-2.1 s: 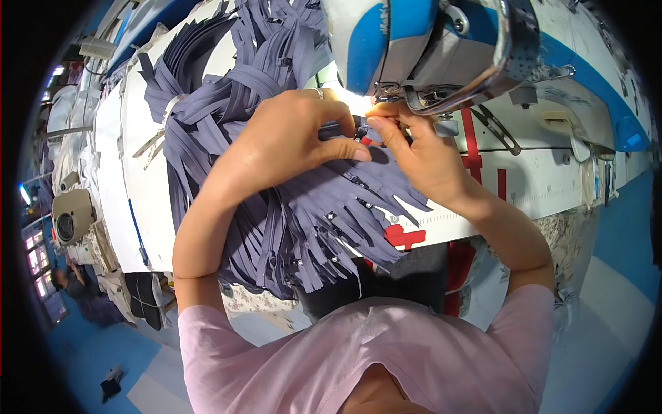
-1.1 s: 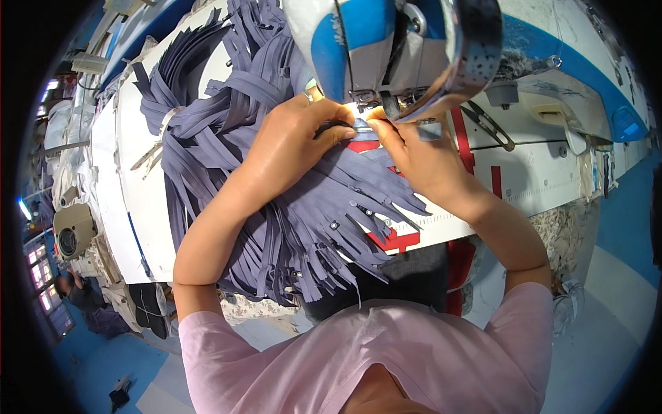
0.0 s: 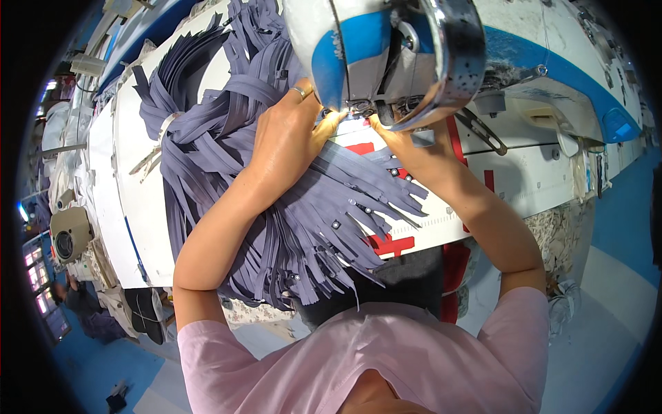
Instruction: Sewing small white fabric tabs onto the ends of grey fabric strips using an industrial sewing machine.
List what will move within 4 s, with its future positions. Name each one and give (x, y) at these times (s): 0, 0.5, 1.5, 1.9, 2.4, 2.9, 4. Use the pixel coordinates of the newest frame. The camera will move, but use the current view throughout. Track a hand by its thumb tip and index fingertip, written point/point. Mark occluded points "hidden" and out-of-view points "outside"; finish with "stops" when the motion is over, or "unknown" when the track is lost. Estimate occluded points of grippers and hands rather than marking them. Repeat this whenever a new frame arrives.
grey zipper strip: (349, 114) (347, 114) (346, 112) (345, 114) (294, 65) hidden hidden
left hand: (337, 120)/(325, 108) (331, 120)/(324, 104) (327, 120)/(324, 100) (329, 120)/(325, 102) (313, 97)/(311, 86) (297, 92)/(300, 82) (344, 165)/(324, 147)
right hand: (390, 129)/(371, 103) (387, 122)/(378, 92) (380, 122)/(381, 103) (379, 125)/(382, 108) (380, 136)/(389, 121) (387, 173)/(386, 156) (371, 148)/(365, 135)

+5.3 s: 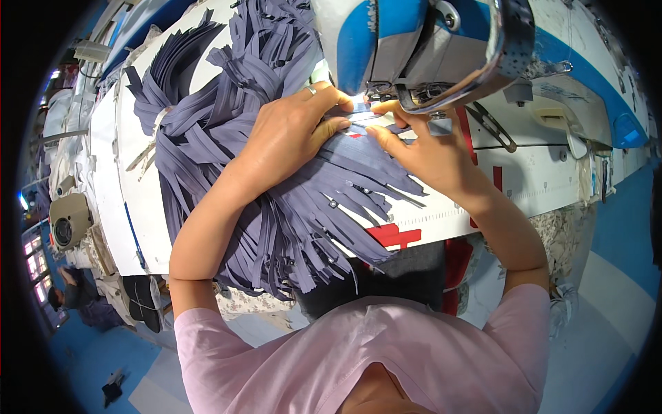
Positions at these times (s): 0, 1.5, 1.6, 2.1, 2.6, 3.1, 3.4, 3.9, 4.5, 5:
grey zipper strip: (359, 117) (355, 103) (355, 103) (351, 102) (358, 104) (358, 105) (358, 105) (356, 105) (329, 101) (331, 104)
left hand: (344, 125)/(336, 111) (337, 107)/(326, 94) (336, 108)/(326, 93) (332, 107)/(320, 91) (336, 106)/(326, 95) (340, 110)/(329, 97) (338, 110)/(327, 96) (336, 110)/(331, 89) stops
right hand: (381, 132)/(391, 116) (391, 118)/(389, 102) (391, 119)/(394, 107) (401, 113)/(404, 110) (397, 106)/(398, 105) (391, 109)/(389, 104) (395, 111)/(391, 102) (405, 105)/(392, 97) (406, 109)/(427, 113) (415, 114)/(416, 107)

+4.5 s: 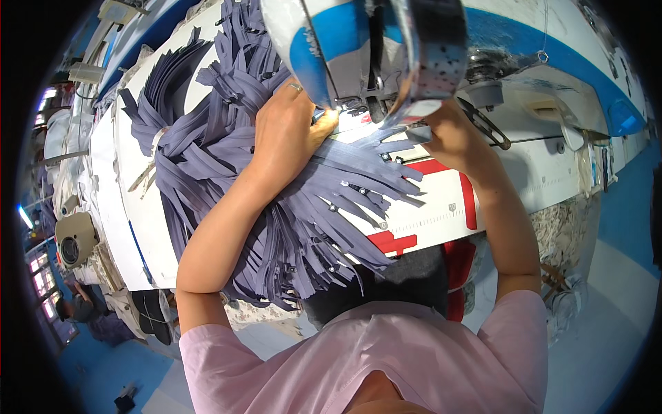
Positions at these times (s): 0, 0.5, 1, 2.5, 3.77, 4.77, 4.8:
grey zipper strip: (319, 112) (321, 114) (322, 115) (275, 73) hidden hidden hidden
grey zipper strip: hidden hidden hidden (322, 148) (362, 151) (360, 125) (360, 125)
left hand: (326, 121)/(318, 105) (328, 118)/(321, 104) (327, 118)/(321, 104) (258, 96)/(259, 84) (357, 167)/(345, 164) (343, 141)/(335, 131) (343, 140)/(335, 131)
right hand: (394, 114)/(415, 117) (405, 119)/(404, 112) (393, 138)/(396, 109) (403, 176)/(397, 154) (368, 158)/(371, 156) (384, 158)/(400, 151) (384, 151)/(399, 144)

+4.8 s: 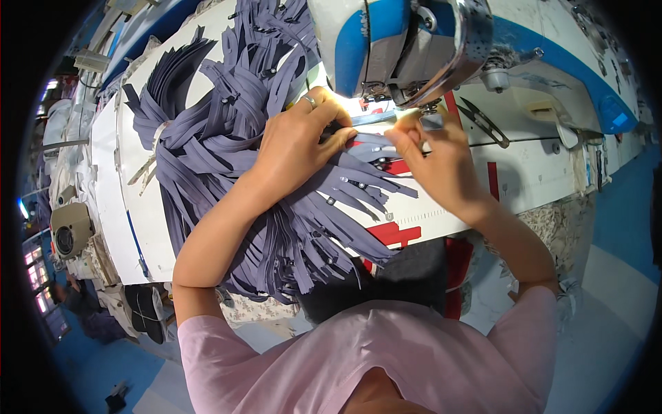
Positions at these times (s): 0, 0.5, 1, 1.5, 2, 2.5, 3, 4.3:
grey zipper strip: (366, 119) (355, 116) (364, 116) (361, 112) (354, 107) (352, 105) (353, 104) (290, 66)
left hand: (349, 133)/(342, 124) (334, 121)/(334, 111) (351, 123)/(347, 112) (346, 114)/(338, 103) (343, 114)/(340, 99) (336, 113)/(334, 99) (335, 114)/(330, 101) (268, 74)/(270, 63)
right hand: (389, 146)/(404, 139) (383, 121)/(387, 113) (383, 120)/(387, 111) (379, 117)/(382, 107) (383, 121)/(381, 98) (383, 113)/(380, 96) (382, 113)/(383, 102) (398, 141)/(399, 122)

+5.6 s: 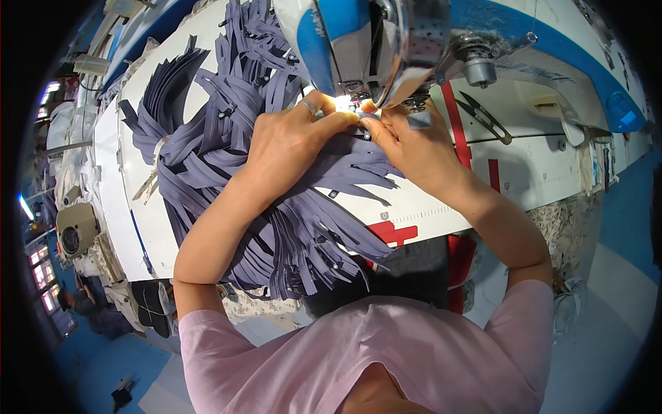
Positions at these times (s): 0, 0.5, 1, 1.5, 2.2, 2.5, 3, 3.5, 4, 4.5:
grey zipper strip: (363, 117) (360, 118) (358, 112) (359, 109) (351, 105) (346, 103) (347, 104) (346, 105) (348, 106) (334, 103)
left hand: (329, 131)/(345, 118) (338, 126)/(343, 113) (342, 114)/(343, 104) (339, 109)/(338, 101) (335, 109)/(334, 96) (333, 108)/(333, 92) (333, 111)/(330, 92) (328, 107)/(328, 89) (329, 110)/(324, 97) (329, 113)/(323, 99)
right hand: (371, 128)/(375, 117) (380, 121)/(383, 114) (379, 118)/(383, 109) (380, 115)/(385, 106) (383, 115)/(389, 108) (387, 115)/(393, 111) (390, 115)/(396, 114) (396, 115)/(402, 116) (389, 116)/(397, 114) (391, 126)/(396, 111)

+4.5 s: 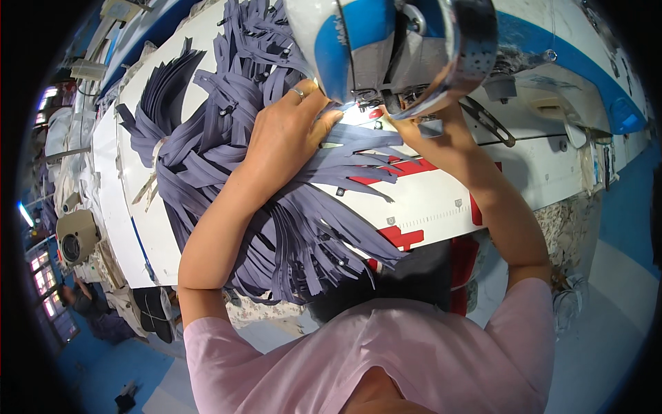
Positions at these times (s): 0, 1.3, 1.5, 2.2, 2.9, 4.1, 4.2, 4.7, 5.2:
grey zipper strip: hidden (361, 128) (357, 123) (366, 124) (353, 113) (349, 108) (348, 107) stops
left hand: (333, 117)/(326, 103) (334, 137)/(340, 125) (330, 134)/(336, 121) (343, 134)/(342, 126) (332, 117)/(325, 111) (327, 113)/(322, 104) (327, 112)/(320, 105) (322, 111)/(319, 99) (320, 110)/(321, 93)
right hand: (396, 130)/(401, 114) (387, 132)/(389, 121) (385, 133)/(386, 124) (386, 133)/(393, 120) (389, 120)/(376, 102) (389, 113)/(372, 92) (390, 116)/(375, 96) (395, 122)/(388, 110) (399, 119)/(394, 112)

